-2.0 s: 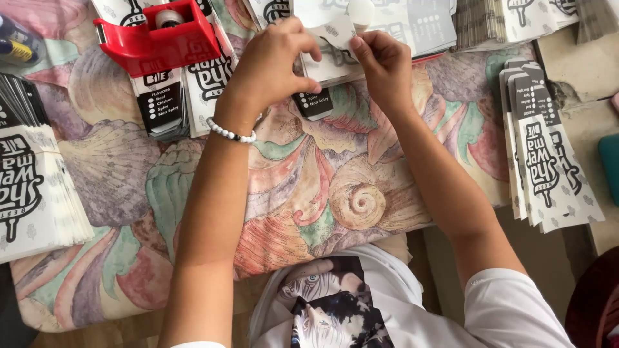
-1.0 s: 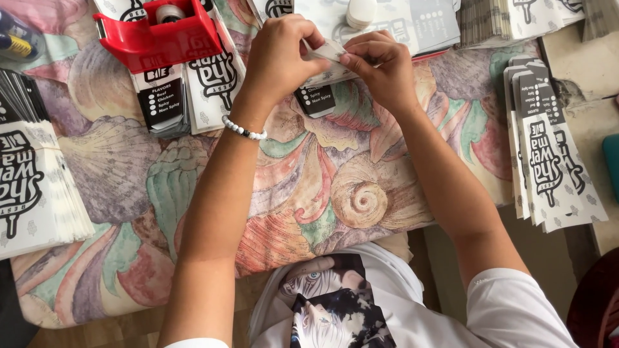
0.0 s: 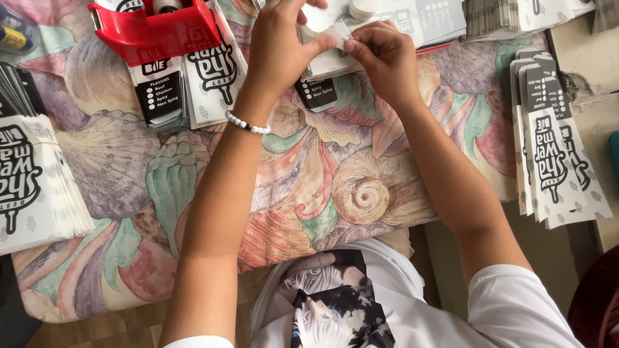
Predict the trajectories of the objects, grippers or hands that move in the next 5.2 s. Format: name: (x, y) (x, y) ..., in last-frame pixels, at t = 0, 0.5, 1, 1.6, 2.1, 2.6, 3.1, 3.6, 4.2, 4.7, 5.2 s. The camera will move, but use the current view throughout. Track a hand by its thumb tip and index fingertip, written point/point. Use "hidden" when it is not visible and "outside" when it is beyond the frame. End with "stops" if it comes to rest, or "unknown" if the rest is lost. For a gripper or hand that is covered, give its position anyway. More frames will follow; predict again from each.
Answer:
printed shawarma paper wrapper: (385, 14) outside outside (346, 119) (341, 141) (338, 122) (343, 124) (339, 128) (352, 161) (336, 199) (333, 198)
small white jar: (364, 7) outside outside (364, 1) stops
left hand: (336, 39)/(322, 11) (318, 24)/(310, 24) outside (283, 132)/(278, 124) (290, 151)/(291, 129) (284, 144)/(285, 133) (282, 143)/(283, 123) (284, 137)/(286, 126) (300, 199)/(307, 173) (287, 143)/(288, 133) (283, 148)/(282, 145)
right hand: (343, 45)/(350, 49) (354, 11)/(370, 3) (352, 5)/(372, 1) (416, 102)/(410, 84) (419, 117)/(433, 78) (386, 138)/(396, 120) (395, 129)/(405, 109) (425, 114)/(453, 77) (394, 107)/(393, 114) (322, 146)/(322, 142) (321, 148)/(324, 148)

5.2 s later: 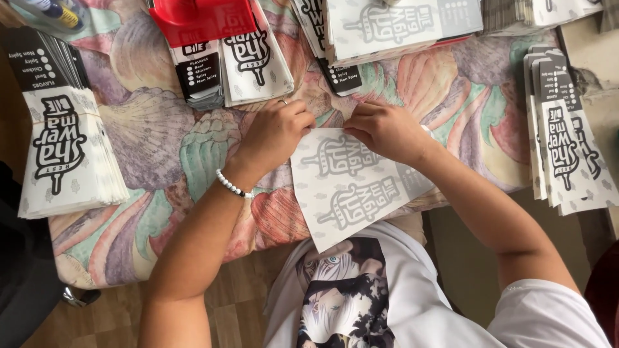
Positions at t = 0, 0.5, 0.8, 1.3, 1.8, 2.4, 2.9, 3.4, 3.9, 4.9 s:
printed shawarma paper wrapper: (356, 179) (357, 180) (357, 181) (355, 182) (353, 181) (360, 186) (367, 181) (369, 186) (370, 186) (365, 185)
left hand: (309, 131)/(309, 128) (297, 132)/(300, 134) (297, 132)/(300, 137) (305, 131)/(304, 144) (291, 133)/(298, 144) (315, 151)/(323, 133) (316, 155)/(323, 131) (315, 156)/(333, 131) (320, 158)/(345, 139) (317, 156)/(329, 136)
right hand: (347, 130)/(350, 130) (356, 131)/(355, 131) (362, 131)/(348, 130) (355, 140)/(345, 140) (353, 141)/(331, 137) (354, 139)/(339, 141) (415, 126)/(400, 130) (408, 144)/(388, 138) (409, 146)/(373, 134) (349, 153)/(350, 143)

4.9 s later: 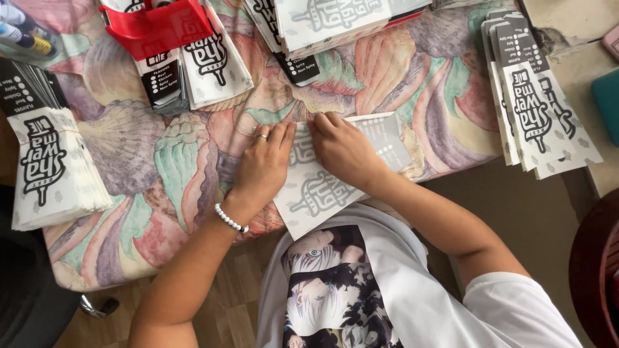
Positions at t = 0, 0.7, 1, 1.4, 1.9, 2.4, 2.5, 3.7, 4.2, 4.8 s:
printed shawarma paper wrapper: (334, 169) (332, 169) (334, 167) (332, 169) (331, 165) (374, 129) (377, 118) (353, 129) (356, 120) (366, 130)
left hand: (283, 146)/(293, 125) (277, 145)/(288, 129) (274, 148)/(288, 128) (281, 144)/(290, 128) (331, 148)/(313, 123) (333, 127)/(334, 117) (324, 126)/(324, 121) (288, 126)/(288, 119) (289, 124)/(292, 118) (310, 167)/(309, 165)
right hand: (315, 140)/(315, 130) (300, 140)/(298, 135) (376, 125)/(375, 121) (301, 141)/(299, 136) (388, 121)/(385, 117) (408, 132)/(417, 98) (402, 126)/(409, 103) (346, 85)/(357, 92) (333, 178)/(332, 179) (338, 180)/(335, 175)

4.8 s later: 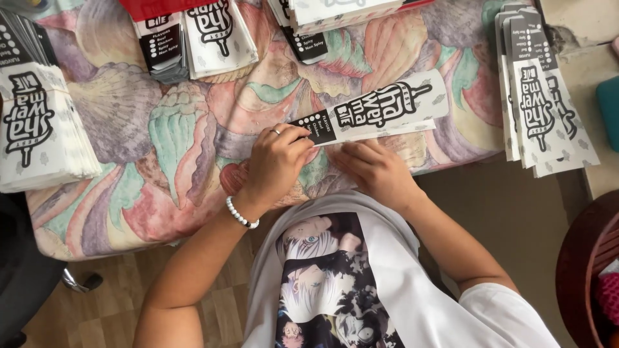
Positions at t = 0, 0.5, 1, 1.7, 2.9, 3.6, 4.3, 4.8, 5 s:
left hand: (311, 147)/(310, 145) (305, 147)/(311, 145) (308, 148)/(315, 144) (295, 152)/(316, 149) (297, 149)/(314, 152) (316, 141)/(324, 136) (315, 149)/(353, 133) (298, 150)/(336, 138) (296, 149)/(331, 139)
right hand: (340, 161)/(337, 155) (344, 143)/(342, 143) (379, 139)/(375, 139) (406, 133)/(399, 133) (415, 132)/(409, 130) (328, 113)/(336, 119) (428, 83)/(419, 72) (423, 135)/(411, 133) (426, 134)/(413, 131)

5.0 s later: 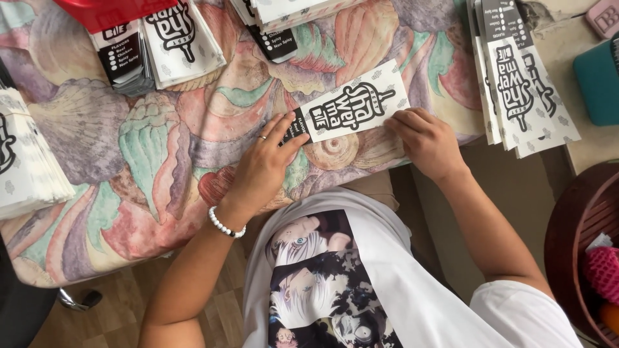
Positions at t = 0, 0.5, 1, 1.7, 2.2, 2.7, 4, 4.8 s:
printed shawarma paper wrapper: (343, 110) (342, 110) (341, 110) (348, 111) (329, 98) (390, 110) (510, 85) (510, 85)
printed shawarma paper wrapper: (305, 7) (305, 7) (305, 7) (305, 7) (305, 7) (305, 7) outside outside
left hand: (274, 153)/(308, 139) (274, 158)/(306, 145) (272, 157)/(304, 143) (310, 115)/(302, 110) (280, 85)/(277, 84) (335, 71)/(317, 75) outside outside
right hand: (403, 125)/(391, 123) (393, 116)/(383, 106) (347, 106)/(332, 93) (392, 74)/(394, 53) (454, 63)/(454, 69) (422, 82)/(434, 84) outside outside

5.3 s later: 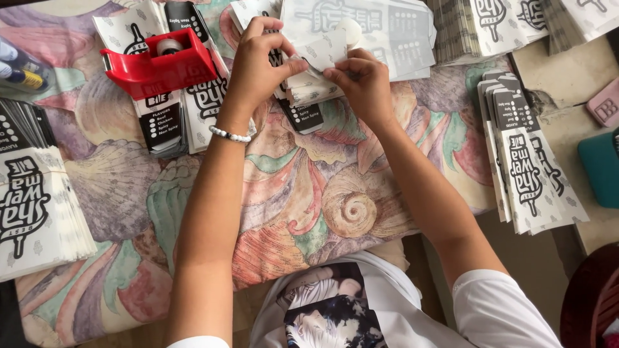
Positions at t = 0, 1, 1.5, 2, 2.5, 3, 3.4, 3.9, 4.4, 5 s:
printed shawarma paper wrapper: (360, 41) (357, 39) (352, 35) outside (339, 94) (347, 129) (334, 125) (332, 132) (333, 134) (333, 129)
small white jar: (348, 33) (348, 33) (366, 18) (346, 34) (344, 46) stops
left hand: (307, 63)/(293, 58) (296, 64)/(302, 22) (306, 41)/(295, 43) outside (297, 143)/(296, 141) (285, 214)/(283, 142) (289, 174)/(285, 158) (287, 179)/(281, 149) (286, 170)/(290, 154) (278, 159)/(281, 154)
right hand: (324, 72)/(332, 71) (322, 70)/(327, 65) (361, 21)/(364, 4) (335, 48)/(348, 32) (398, 92)/(389, 91) (422, 123)/(430, 120) (404, 141)/(422, 107) (399, 140)/(420, 103) (397, 141)/(416, 104) (385, 148)/(401, 115)

